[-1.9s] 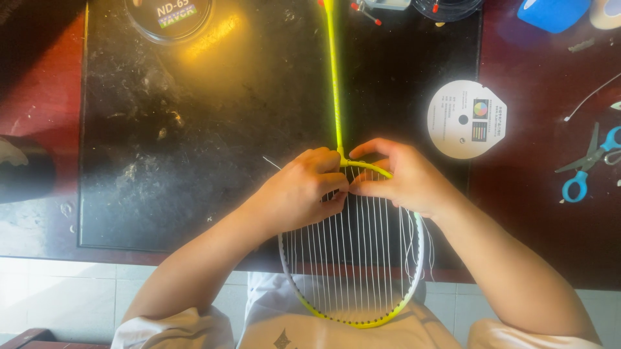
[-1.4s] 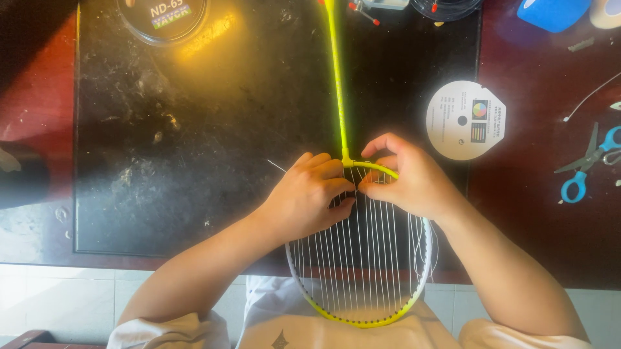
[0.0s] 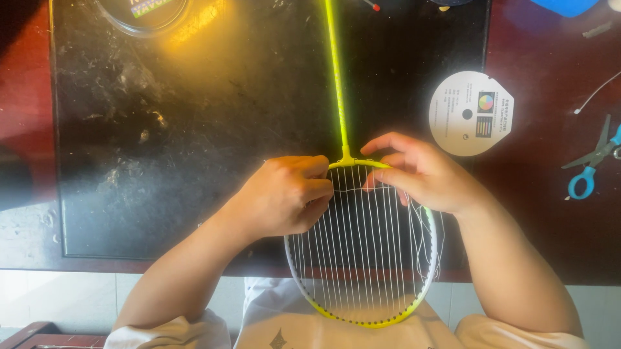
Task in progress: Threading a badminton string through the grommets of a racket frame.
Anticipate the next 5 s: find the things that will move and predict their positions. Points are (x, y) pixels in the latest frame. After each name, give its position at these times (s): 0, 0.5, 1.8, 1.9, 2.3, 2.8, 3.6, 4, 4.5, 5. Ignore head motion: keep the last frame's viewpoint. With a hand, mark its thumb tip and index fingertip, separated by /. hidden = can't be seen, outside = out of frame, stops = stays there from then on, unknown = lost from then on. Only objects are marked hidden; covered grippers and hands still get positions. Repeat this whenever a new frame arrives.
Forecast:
white badminton string: (355, 190) (344, 191) (353, 189) (354, 189) (353, 189) (343, 189) stops
left hand: (325, 199)/(312, 201) (327, 199)/(317, 198) (323, 206)/(318, 198) (323, 207)/(317, 198) (325, 205)/(318, 198) (326, 201)/(322, 194) (327, 201)/(323, 192) (330, 200)/(326, 189) (332, 206)/(325, 189) (333, 202)/(330, 193)
right hand: (377, 174)/(365, 155) (353, 192)/(345, 147) (367, 170)/(359, 150) (367, 172)/(362, 153) (354, 176)/(350, 148) (350, 190)/(336, 140) (346, 190)/(338, 150) (352, 190)/(343, 147) (353, 193)/(348, 139) (352, 189)/(343, 157)

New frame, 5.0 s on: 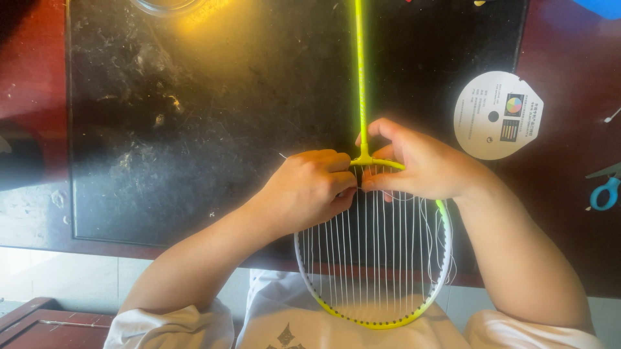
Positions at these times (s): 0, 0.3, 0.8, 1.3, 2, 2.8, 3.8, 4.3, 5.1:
white badminton string: (361, 188) (357, 188) (343, 185) (348, 185) (349, 184) (340, 186) (337, 179) (337, 178) (332, 175)
left hand: (349, 198)/(346, 189) (342, 196)/(338, 188) (333, 196)/(327, 188) (339, 199)/(332, 191) (341, 193)/(335, 187) (332, 191)/(329, 184) (327, 193)/(330, 176) (326, 193)/(330, 177) (325, 184)/(323, 175)
right hand: (368, 186)/(361, 153) (366, 187)/(356, 147) (353, 188)/(376, 90) (358, 189)/(371, 90) (360, 184)/(376, 85) (349, 189)/(373, 89) (347, 178)/(381, 79) (346, 179)/(378, 80) (343, 181)/(368, 90)

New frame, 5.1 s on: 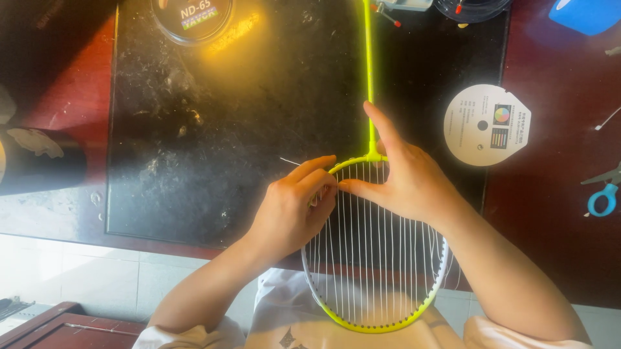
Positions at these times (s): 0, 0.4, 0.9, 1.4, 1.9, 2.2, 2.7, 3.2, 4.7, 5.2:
white badminton string: (339, 185) (336, 189) (342, 182) (342, 182) (339, 184) (344, 182) (353, 185) (352, 187) (343, 189) (341, 190)
left hand: (331, 194)/(330, 185) (326, 202)/(321, 194) (328, 199)/(323, 190) (309, 186)/(308, 171) (323, 209)/(321, 193) (327, 198)/(326, 188) (322, 197)/(319, 187) (321, 195)/(317, 189) (325, 198)/(319, 192) (325, 199)/(319, 192)
right hand: (349, 191)/(373, 105) (346, 190)/(365, 109) (339, 191)/(365, 110) (338, 188)/(369, 111) (339, 187)/(370, 110) (343, 187)/(371, 109) (380, 167)/(375, 151) (382, 173)/(373, 162) (360, 183)/(347, 170) (356, 188)/(342, 174)

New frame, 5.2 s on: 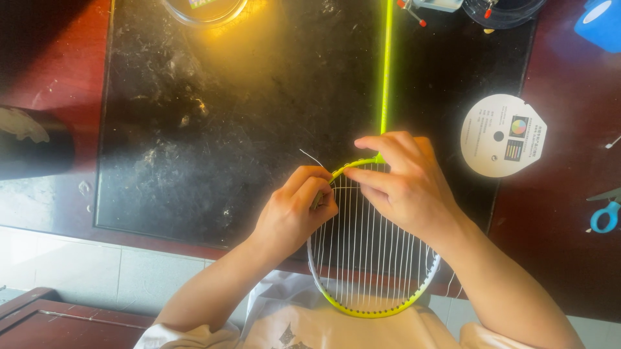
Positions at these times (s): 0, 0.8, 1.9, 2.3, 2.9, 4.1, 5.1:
white badminton string: (346, 188) (337, 191) (333, 184) (336, 183) (339, 186) stops
right hand: (363, 188)/(350, 173) (352, 197)/(338, 181) (338, 190)/(340, 182) (340, 185)/(341, 177) (341, 189)/(346, 182) (352, 200)/(364, 204) (347, 198)/(347, 185)

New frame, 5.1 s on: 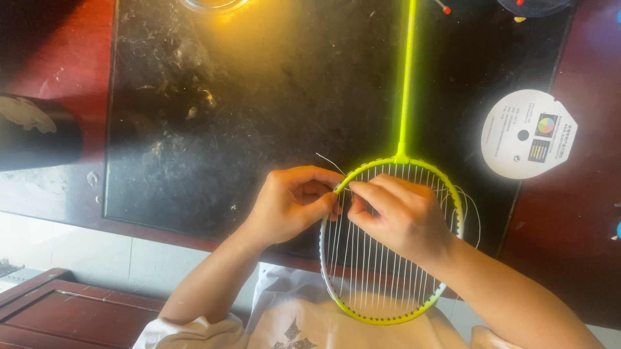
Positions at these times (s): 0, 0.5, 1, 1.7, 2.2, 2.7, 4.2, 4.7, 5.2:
right hand: (357, 201)/(358, 188) (354, 204)/(351, 194) (353, 205)/(365, 203) (352, 197)/(362, 197) (352, 200)/(355, 189) (351, 201)/(352, 190) (352, 204)/(359, 199) stops

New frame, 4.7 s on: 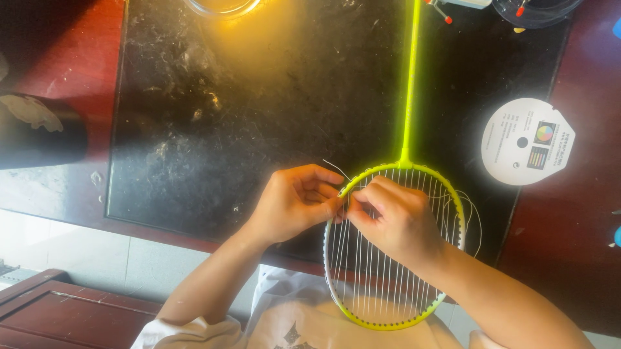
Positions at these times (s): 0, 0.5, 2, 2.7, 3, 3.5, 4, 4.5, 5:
white badminton string: (350, 197) (350, 197) (348, 198) (349, 197) (349, 197) (348, 198) (351, 197) (351, 197) (363, 194)
left hand: (337, 206)/(341, 187) (336, 204)/(343, 189) (336, 196)/(336, 198) (338, 201)/(342, 192) (339, 203)/(343, 194) (339, 202)/(343, 195) (339, 202)/(340, 198) (340, 202)/(339, 200) (347, 195)/(346, 194)
right hand: (350, 203)/(358, 201) (352, 202)/(359, 201) (351, 205)/(359, 201) (352, 206)/(360, 202) (352, 204)/(359, 198) (352, 199)/(359, 197) (354, 204)/(362, 200) (354, 202)/(362, 200) (374, 195)/(376, 190)

